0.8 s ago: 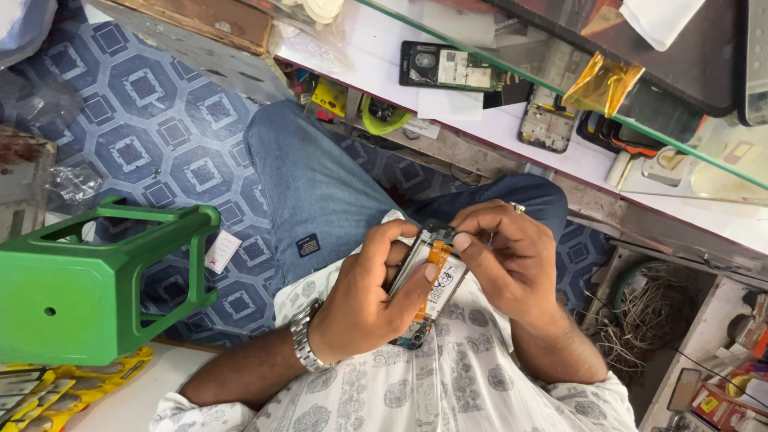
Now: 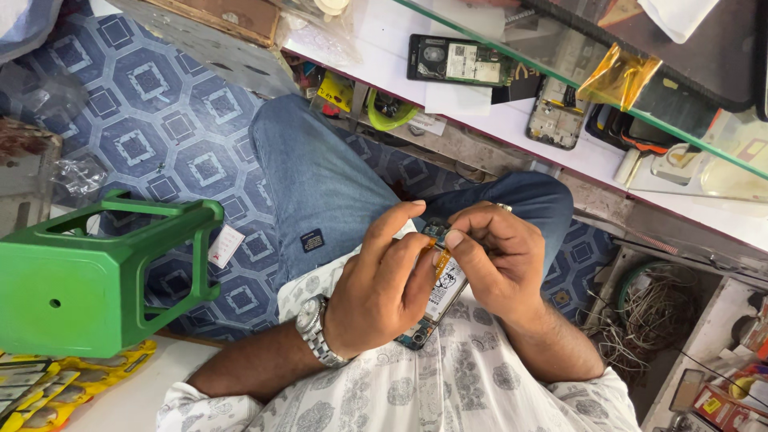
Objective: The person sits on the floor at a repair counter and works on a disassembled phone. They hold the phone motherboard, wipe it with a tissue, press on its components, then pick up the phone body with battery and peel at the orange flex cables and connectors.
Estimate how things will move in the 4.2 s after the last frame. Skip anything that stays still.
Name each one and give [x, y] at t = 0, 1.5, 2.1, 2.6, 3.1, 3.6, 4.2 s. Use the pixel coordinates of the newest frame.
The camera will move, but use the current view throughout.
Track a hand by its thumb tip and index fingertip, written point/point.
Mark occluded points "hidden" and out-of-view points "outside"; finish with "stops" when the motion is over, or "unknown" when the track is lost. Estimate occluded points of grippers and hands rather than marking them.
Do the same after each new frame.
left hand: [431, 257]/[422, 234] [433, 278]/[408, 204] [427, 261]/[418, 225] [422, 253]/[419, 241] [422, 255]/[421, 240] [420, 254]/[420, 228] [407, 240]/[418, 223]
right hand: [456, 236]/[455, 233] [461, 237]/[459, 233] [463, 235]/[462, 230] [465, 236]/[460, 233] [461, 237]/[460, 233] [448, 243]/[446, 232] [476, 228]/[454, 226]

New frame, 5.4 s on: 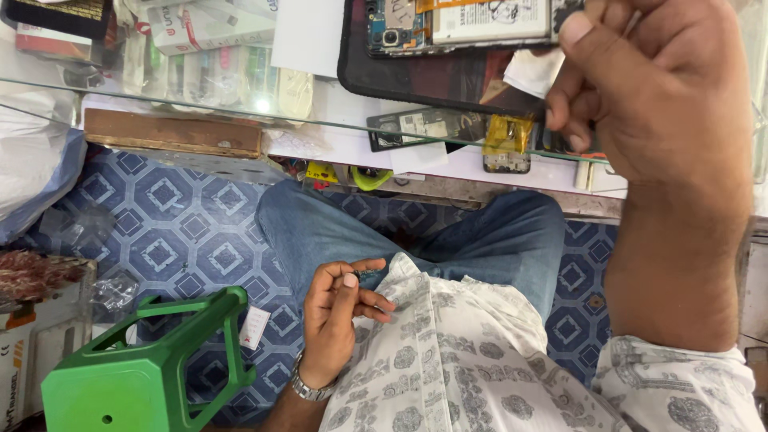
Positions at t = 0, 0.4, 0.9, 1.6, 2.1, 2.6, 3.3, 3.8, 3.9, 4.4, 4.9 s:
opened phone body with battery and orange flex cable: [470, 20] [466, 32] [514, 65] stops
small blue-green circuit board: [364, 276] [371, 278] [387, 267] [461, 261] [472, 290] [474, 300] [474, 304] [470, 306] [469, 305] [460, 292] [456, 283]
left hand: [349, 276]/[358, 273] [352, 278]/[363, 273] [372, 274]/[377, 265] [450, 284]/[444, 247] [456, 311]/[450, 276] [458, 323]/[454, 287] [461, 326]/[458, 290] [459, 325]/[457, 293] [458, 323]/[457, 290] [444, 306]/[445, 275] [439, 296]/[438, 267]
right hand: [572, 18]/[573, 38] [562, 26]/[571, 70] [460, 269]/[481, 226] [472, 269]/[486, 244] [479, 299]/[494, 264] [491, 302]/[496, 275] [492, 305]/[494, 280] [485, 305]/[490, 281] [484, 305]/[490, 280] [474, 296]/[482, 269] [472, 287]/[477, 266]

